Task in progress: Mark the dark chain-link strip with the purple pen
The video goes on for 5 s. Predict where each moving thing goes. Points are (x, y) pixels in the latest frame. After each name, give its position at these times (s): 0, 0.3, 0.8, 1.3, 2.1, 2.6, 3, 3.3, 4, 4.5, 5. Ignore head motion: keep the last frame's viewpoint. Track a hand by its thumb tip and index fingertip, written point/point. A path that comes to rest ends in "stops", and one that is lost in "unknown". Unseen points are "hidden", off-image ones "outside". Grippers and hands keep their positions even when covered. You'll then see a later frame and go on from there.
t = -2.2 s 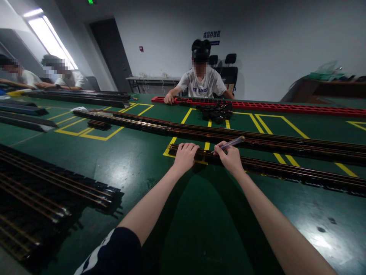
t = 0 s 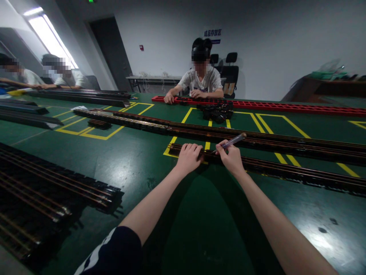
left hand: (202, 155)/(202, 149) (202, 155)/(203, 148) (201, 155)/(203, 148) (198, 155)/(204, 149) (197, 154)/(203, 149) (195, 154)/(201, 149) (194, 155)/(201, 149) (196, 154)/(202, 148) (203, 156)/(203, 149) (202, 155)/(204, 148) (200, 155)/(204, 149)

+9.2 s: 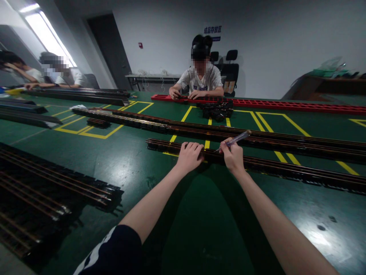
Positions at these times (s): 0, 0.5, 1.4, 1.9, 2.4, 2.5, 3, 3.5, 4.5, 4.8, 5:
dark chain-link strip: (257, 165) (256, 165) (254, 165) (254, 165) (253, 164) (253, 164) (253, 164) (253, 165) (251, 164) stops

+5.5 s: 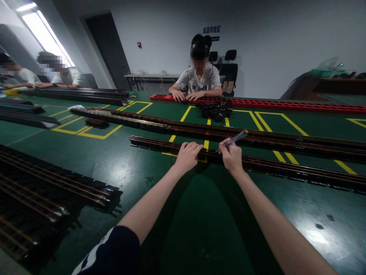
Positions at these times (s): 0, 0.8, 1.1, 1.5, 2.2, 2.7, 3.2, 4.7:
left hand: (195, 153)/(203, 147) (206, 157)/(202, 148) (206, 156)/(202, 149) (205, 155)/(202, 148) (201, 154)/(203, 148) (200, 154)/(204, 148) (198, 153)/(203, 148) (197, 153)/(203, 148)

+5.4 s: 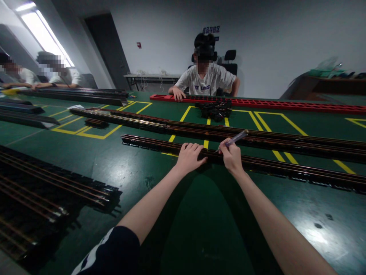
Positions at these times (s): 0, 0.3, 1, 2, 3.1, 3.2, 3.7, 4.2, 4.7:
left hand: (207, 157)/(203, 148) (207, 157)/(203, 148) (204, 156)/(203, 149) (199, 153)/(203, 147) (199, 154)/(205, 147) (202, 155)/(205, 147) (207, 156)/(203, 148) (204, 155)/(202, 148) (201, 154)/(203, 147)

